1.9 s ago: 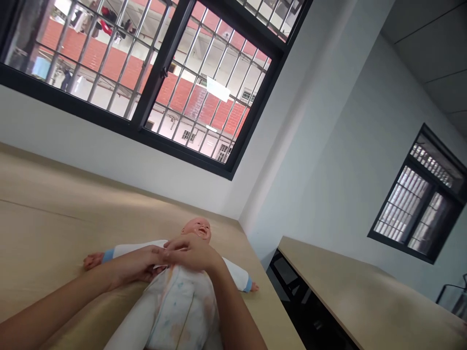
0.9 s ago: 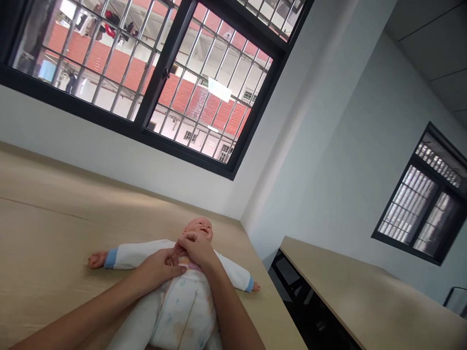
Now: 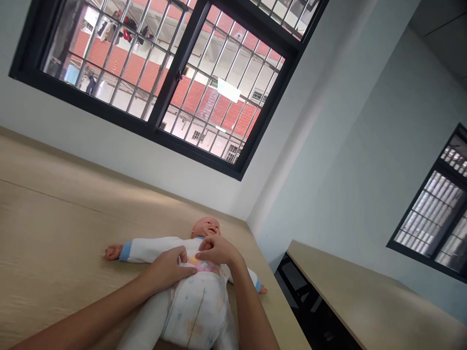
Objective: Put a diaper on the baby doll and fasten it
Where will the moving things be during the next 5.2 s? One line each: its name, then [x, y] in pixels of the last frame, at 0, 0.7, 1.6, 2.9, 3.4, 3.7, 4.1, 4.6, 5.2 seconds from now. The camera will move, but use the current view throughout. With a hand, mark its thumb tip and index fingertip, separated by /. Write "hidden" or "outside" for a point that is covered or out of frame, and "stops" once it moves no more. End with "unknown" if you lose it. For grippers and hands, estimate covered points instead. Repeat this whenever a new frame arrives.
right hand: [196, 258]/[201, 255] [200, 253]/[203, 254] [207, 256]/[209, 255] [218, 265]/[220, 275] [217, 263]/[222, 274] stops

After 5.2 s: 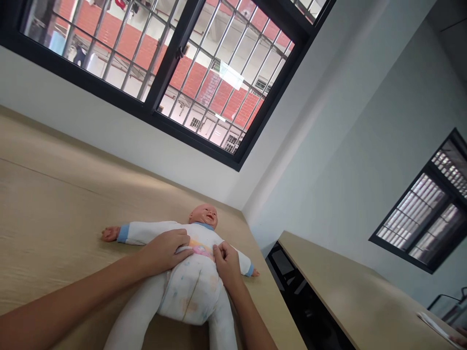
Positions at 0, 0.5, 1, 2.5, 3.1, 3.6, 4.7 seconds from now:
right hand: [216, 246]/[219, 257] [214, 246]/[219, 257] [214, 248]/[220, 260] [212, 270]/[222, 263] [211, 271]/[225, 265] [212, 273]/[223, 266] [212, 273]/[218, 271]

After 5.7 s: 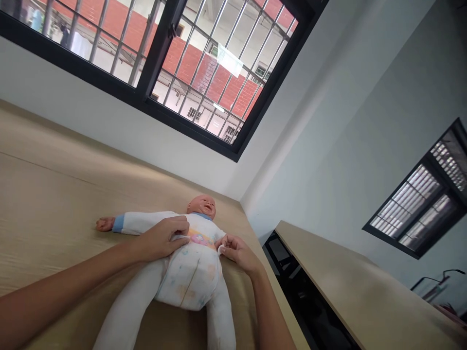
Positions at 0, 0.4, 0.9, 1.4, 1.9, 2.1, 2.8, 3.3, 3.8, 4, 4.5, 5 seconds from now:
left hand: [188, 237]/[178, 238] [185, 238]/[175, 237] [182, 237]/[171, 234] [182, 235]/[168, 236] [179, 235]/[167, 234] [176, 236]/[159, 237] [166, 231]/[151, 230] [179, 232]/[160, 234] stops
right hand: [219, 250]/[226, 250] [224, 251]/[228, 249] [218, 263]/[219, 258] [223, 260]/[224, 258] [219, 258]/[223, 259] [216, 262]/[222, 264] [218, 259]/[228, 268] [221, 260]/[230, 268] [222, 260]/[229, 266] [223, 260]/[230, 267] [224, 263]/[229, 269] [225, 264]/[229, 270]

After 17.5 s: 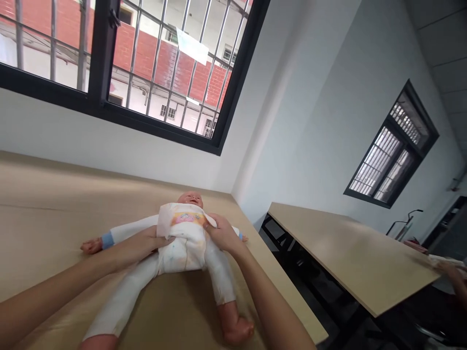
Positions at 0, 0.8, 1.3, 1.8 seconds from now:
right hand: [205, 223]/[202, 227] [199, 232]/[204, 237] [223, 247]/[224, 245] [221, 249]/[224, 248]

